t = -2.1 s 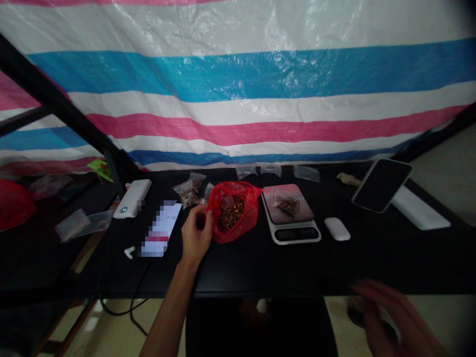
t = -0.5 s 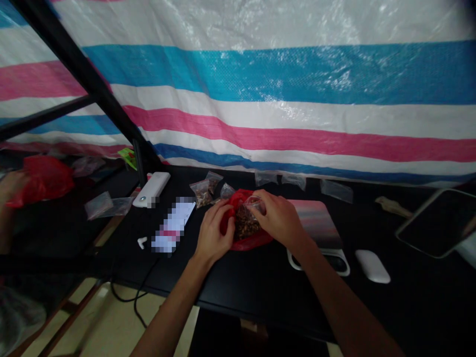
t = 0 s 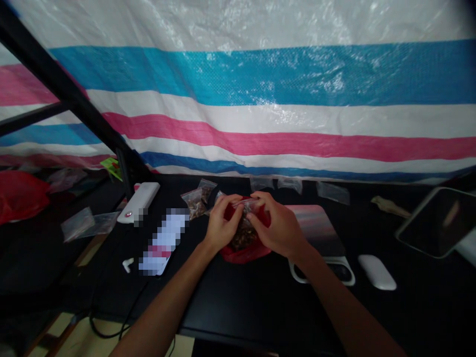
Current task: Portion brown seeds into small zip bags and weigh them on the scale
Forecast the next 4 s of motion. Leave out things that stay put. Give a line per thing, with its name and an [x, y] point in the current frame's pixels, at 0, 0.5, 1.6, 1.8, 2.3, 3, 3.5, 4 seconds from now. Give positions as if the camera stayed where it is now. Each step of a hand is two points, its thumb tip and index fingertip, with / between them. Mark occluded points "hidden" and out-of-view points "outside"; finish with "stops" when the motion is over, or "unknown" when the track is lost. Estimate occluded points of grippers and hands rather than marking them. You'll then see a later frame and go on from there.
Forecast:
small zip bag of brown seeds: [247, 210] [245, 214] [245, 219] [244, 217] [245, 219] [242, 220] [243, 222] [200, 200]
left hand: [243, 204]/[244, 199] [239, 205]/[238, 198] [242, 208]/[242, 204] [241, 206]/[239, 205] [244, 207]/[244, 204] [241, 207]/[242, 205] [241, 209]/[242, 207] [190, 189]/[191, 187]
right hand: [251, 214]/[251, 195] [254, 206]/[254, 207] [255, 209]/[253, 208] [253, 208]/[251, 207] [252, 208]/[251, 210] [249, 209]/[250, 212] [249, 211]/[246, 211] [258, 206]/[254, 207]

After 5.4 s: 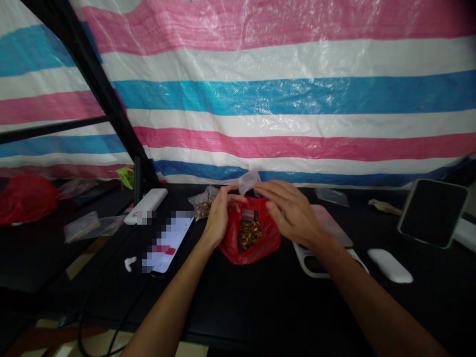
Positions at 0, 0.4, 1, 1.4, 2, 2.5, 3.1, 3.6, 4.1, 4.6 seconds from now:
small clear zip bag: [248, 181] [241, 203] [244, 207] [238, 199] [234, 198] [243, 211] [239, 206] [239, 209] [231, 200] [238, 213]
small clear plastic scoop cup: [248, 215] hidden hidden hidden hidden hidden [256, 217] [256, 222] [262, 212] [252, 205]
red plastic bag of seeds: [250, 232] [250, 232] [250, 232] [250, 232] [250, 232] [258, 224] [258, 217] [257, 222] [257, 219] [256, 225]
left hand: [226, 186]/[242, 189] [248, 207]/[244, 200] [246, 203]/[243, 194] [245, 199]/[239, 190] [239, 199]/[234, 184] [253, 231]/[258, 204] [246, 223]/[247, 192] [243, 222]/[245, 197] [236, 204]/[226, 182] [242, 216]/[243, 208]
right hand: [267, 204]/[252, 190] [253, 208]/[247, 197] [256, 206]/[244, 202] [254, 206]/[245, 199] [261, 213]/[249, 207] [266, 223]/[256, 223] [260, 219]/[251, 217] [259, 222]/[250, 219] [262, 213]/[254, 206] [256, 211]/[245, 202]

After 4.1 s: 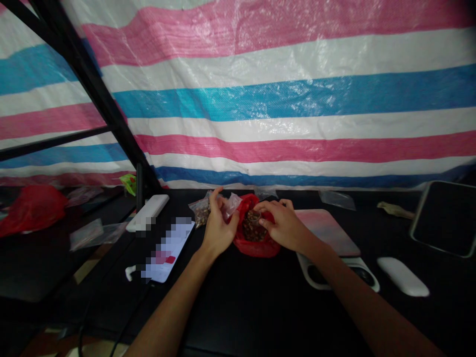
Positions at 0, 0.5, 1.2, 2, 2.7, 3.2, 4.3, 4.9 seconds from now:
small clear zip bag: [231, 206] [238, 220] [242, 216] [243, 219] [221, 206] [231, 212] stops
small clear plastic scoop cup: [263, 218] [251, 212] [249, 211] [251, 213] [257, 220] [263, 215] [259, 222] [254, 208]
left hand: [236, 211]/[225, 189] [242, 223]/[243, 215] [250, 221]/[248, 204] [251, 225]/[248, 207] [227, 203]/[224, 203] [239, 223]/[233, 210] [239, 216]/[236, 211] [237, 216]/[240, 210]
right hand: [263, 219]/[254, 212] [255, 218]/[244, 208] [259, 215]/[242, 209] [255, 217]/[244, 210] [266, 219]/[253, 217] [271, 217]/[261, 212] [267, 223]/[254, 215] [262, 214]/[252, 204]

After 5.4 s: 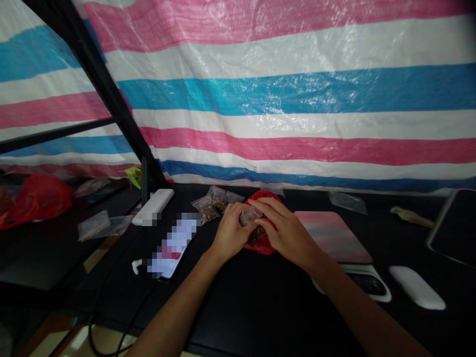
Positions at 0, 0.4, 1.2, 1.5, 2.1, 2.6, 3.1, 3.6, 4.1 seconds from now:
small clear zip bag: [245, 217] [244, 215] [236, 217] [234, 215] [240, 218] [239, 215] [244, 218] [246, 220] [251, 222]
small clear plastic scoop cup: [254, 212] [261, 206] [272, 199] [269, 219] [270, 225] [265, 223] [262, 206] [255, 216] [258, 217]
red plastic bag of seeds: [263, 230] [263, 230] [270, 220] [267, 226] [269, 228] [268, 227] [268, 235] stops
left hand: [260, 219]/[256, 213] [257, 215]/[252, 211] [249, 229]/[243, 212] [246, 223]/[237, 212] [254, 229]/[244, 216] [255, 225]/[244, 214] [257, 220]/[254, 216] [265, 223]/[256, 213] [267, 227]/[260, 223]
right hand: [263, 218]/[245, 204] [269, 212]/[255, 202] [277, 198]/[269, 191] [278, 220]/[267, 213] [283, 231]/[265, 223] [271, 232]/[259, 221] [269, 215]/[258, 200] [265, 222]/[246, 205] [261, 224]/[255, 220]

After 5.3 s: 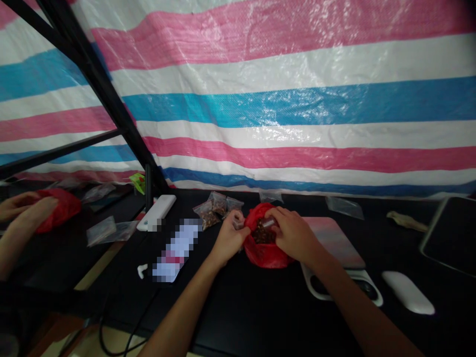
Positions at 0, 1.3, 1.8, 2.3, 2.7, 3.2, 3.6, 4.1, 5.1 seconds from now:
small clear plastic scoop cup: [269, 224] [251, 220] [268, 223] [263, 232] [265, 231] [266, 230] [266, 226] [255, 222] hidden
left hand: [250, 230]/[242, 224] [256, 223]/[253, 218] [239, 217]/[235, 218] [246, 237]/[245, 224] [247, 231]/[241, 222] [251, 225]/[241, 218] [249, 223]/[240, 220] [252, 227]/[252, 222] [256, 229]/[250, 211]
right hand: [278, 229]/[266, 222] [266, 223]/[247, 214] [277, 226]/[262, 219] [273, 236]/[262, 231] [276, 238]/[267, 233] [276, 238]/[264, 232] [274, 234]/[264, 228] [263, 226]/[251, 217] [257, 228]/[254, 229]

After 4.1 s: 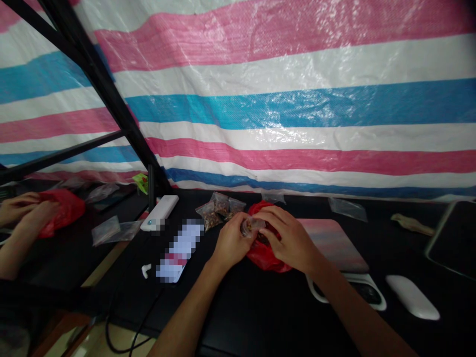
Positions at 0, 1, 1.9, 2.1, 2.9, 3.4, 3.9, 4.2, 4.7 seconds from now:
small clear zip bag: [247, 228] [248, 226] [249, 227] [247, 220] [258, 226] [311, 231] [328, 244] [328, 244] [325, 238]
small clear plastic scoop cup: [257, 224] hidden [271, 223] stops
left hand: [254, 229]/[255, 223] [258, 231]/[252, 213] [249, 231]/[252, 224] [248, 225]/[250, 216] [271, 240]/[261, 213] [250, 222]/[249, 207] [248, 220]/[252, 213] [246, 219]/[251, 216] [243, 216]/[248, 216]
right hand: [265, 228]/[254, 220] [259, 231]/[256, 232] [278, 215]/[271, 214] [271, 223]/[265, 215] [258, 225]/[257, 203] [328, 238]/[298, 221] [346, 231]/[327, 213] [327, 231]/[316, 209] [319, 246]/[313, 214]

